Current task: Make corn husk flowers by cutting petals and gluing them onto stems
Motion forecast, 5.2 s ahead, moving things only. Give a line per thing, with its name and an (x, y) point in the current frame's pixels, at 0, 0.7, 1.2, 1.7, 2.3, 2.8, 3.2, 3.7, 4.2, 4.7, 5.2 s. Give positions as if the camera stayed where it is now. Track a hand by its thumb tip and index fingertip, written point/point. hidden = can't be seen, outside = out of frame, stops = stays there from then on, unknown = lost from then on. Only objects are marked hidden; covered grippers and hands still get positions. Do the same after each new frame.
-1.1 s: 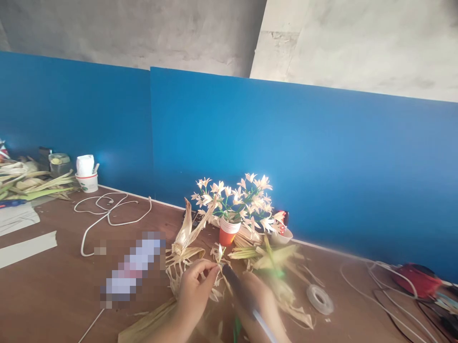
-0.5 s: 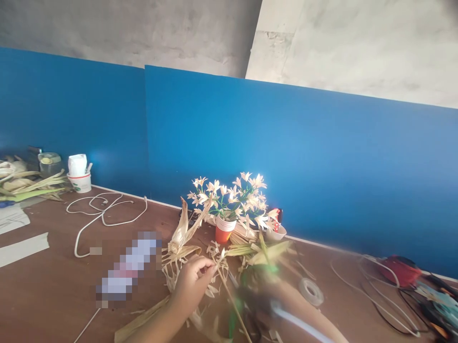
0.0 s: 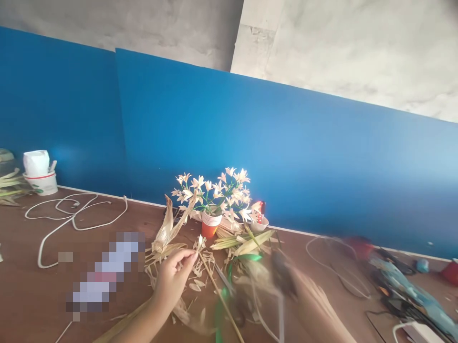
black hot glue gun: (283, 274) (287, 284) stops
small corn husk petal: hidden hidden hidden (211, 259) (205, 258) (207, 249) (206, 257) (207, 255) (213, 254) (206, 260) hidden
left hand: (196, 255)/(198, 257) (194, 252)/(196, 254) (195, 253)/(197, 257) (196, 255)/(199, 259) (201, 259)/(202, 265) (199, 255)/(199, 262) (200, 258)/(200, 265) stops
right hand: (289, 292)/(281, 283) (214, 283)/(205, 288) (209, 281)/(201, 282) (212, 262)/(211, 256) (204, 257)/(208, 257) (221, 263)/(208, 251) (211, 261)/(209, 266) (208, 254)/(214, 261) (216, 249)/(220, 256) (211, 255)/(213, 265) (210, 260)/(204, 264)

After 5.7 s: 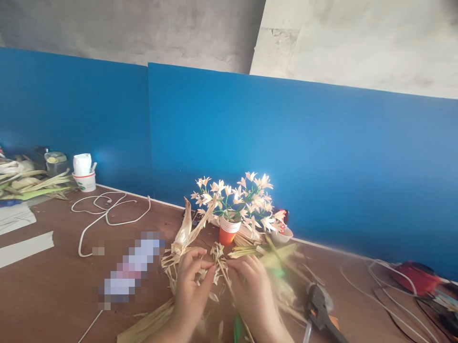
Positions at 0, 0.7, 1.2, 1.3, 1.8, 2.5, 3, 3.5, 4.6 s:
black hot glue gun: (321, 311) (321, 311) (321, 311) (321, 311) (321, 311) (321, 311) (321, 311) (293, 287) (235, 286)
left hand: (211, 265)/(214, 272) (214, 270)/(217, 276) (216, 272)/(219, 278) (216, 273)/(219, 278) (217, 273)/(220, 278) (216, 268)/(219, 272) (218, 265)/(218, 270) stops
right hand: (232, 268)/(225, 268) (233, 269)/(225, 270) (233, 268)/(226, 268) (233, 268)/(227, 269) (234, 267)/(228, 269) (248, 261)/(245, 257) unknown

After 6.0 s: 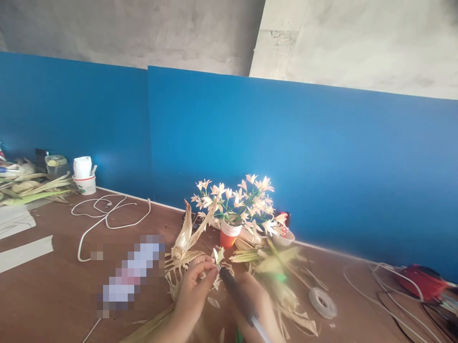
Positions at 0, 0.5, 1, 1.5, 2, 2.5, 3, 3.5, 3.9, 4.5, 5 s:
black hot glue gun: (238, 293) (268, 293) (308, 307) (322, 315) stops
small corn husk flower: (218, 256) (227, 268) (212, 251) (212, 250) (216, 254) (218, 256) (218, 257) stops
small corn husk petal: hidden hidden hidden hidden hidden hidden hidden (231, 278) (228, 272) (226, 269) (223, 273)
left hand: (217, 267)/(218, 274) (217, 275)/(221, 283) (212, 262)/(212, 268) (210, 260)/(210, 265) (214, 263)/(214, 271) (216, 266)/(216, 274) (217, 269)/(217, 276) (219, 269)/(218, 279) (220, 273)/(219, 284) stops
right hand: (229, 292)/(231, 298) (262, 305)/(262, 297) (315, 330)/(301, 314) (263, 307)/(257, 318) (229, 282)/(226, 284) (245, 306)/(237, 316) (247, 306)/(233, 307) (231, 272)/(232, 272) (230, 269)/(233, 271) (232, 272)/(232, 267) (227, 271)/(227, 267)

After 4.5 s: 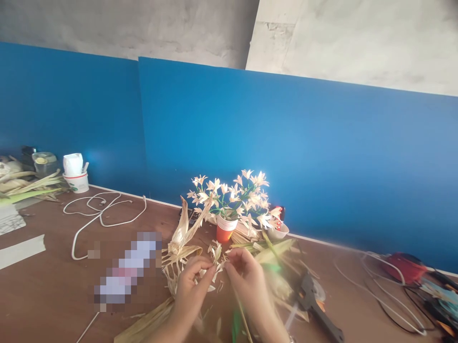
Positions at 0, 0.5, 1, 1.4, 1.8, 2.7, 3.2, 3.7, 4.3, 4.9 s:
black hot glue gun: (313, 301) (313, 301) (313, 301) (313, 301) (313, 301) (313, 301) (313, 301) (310, 286) (244, 287) (310, 293)
small corn husk flower: (216, 253) (217, 254) (217, 256) (218, 256) (218, 257) (218, 254) (218, 251) (216, 250) (216, 249) (211, 246)
left hand: (215, 266)/(215, 274) (215, 265)/(214, 276) (216, 266)/(216, 276) (216, 270)/(216, 279) (215, 271)/(216, 279) (217, 267)/(218, 274) (217, 264)/(219, 270) (216, 262)/(219, 268) (214, 261)/(216, 270) (210, 258)/(212, 264)
right hand: (228, 265)/(228, 260) (223, 264)/(224, 261) (227, 265)/(223, 271) (230, 265)/(224, 270) (229, 266)/(224, 270) (229, 268)/(229, 259) (334, 323)/(329, 318) (304, 292)/(300, 283) (247, 295)/(246, 298) (300, 304)/(299, 307)

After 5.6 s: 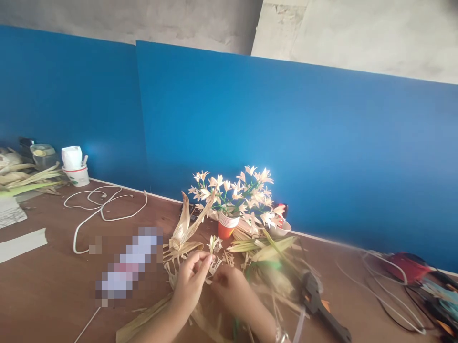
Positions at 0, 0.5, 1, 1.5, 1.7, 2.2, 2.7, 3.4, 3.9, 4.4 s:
small corn husk flower: (213, 245) (216, 247) (213, 247) (212, 245) (214, 244) (218, 251) (220, 255) (221, 257) (221, 256) (216, 249)
left hand: (212, 256)/(213, 264) (213, 259)/(215, 268) (217, 260)/(215, 264) (216, 259)/(217, 265) (217, 257)/(217, 263) (220, 263)/(215, 280) (224, 267)/(218, 282) (226, 270)/(219, 283) (226, 269)/(219, 283) (217, 261)/(217, 266)
right hand: (216, 286)/(214, 288) (220, 280)/(221, 265) (216, 270)/(221, 264) (219, 271)/(221, 262) (221, 275)/(217, 263) (230, 260)/(228, 267) (230, 260)/(228, 265) (230, 260)/(229, 265) (230, 260)/(229, 266) (226, 262)/(224, 265)

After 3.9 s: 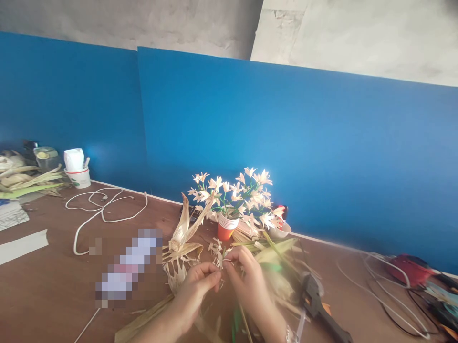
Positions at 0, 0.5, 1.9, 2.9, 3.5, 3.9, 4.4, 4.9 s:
left hand: (225, 271)/(218, 284) (216, 262)/(216, 268) (211, 269)/(216, 277) (213, 268)/(215, 272) (217, 267)/(221, 267) (212, 265)/(214, 266) (216, 267)/(219, 261) (215, 264)/(216, 265)
right hand: (229, 262)/(228, 267) (225, 263)/(223, 267) (220, 266)/(218, 276) (217, 269)/(218, 270) (217, 264)/(219, 272) (214, 269)/(216, 274) (221, 264)/(221, 274) (224, 268)/(224, 263)

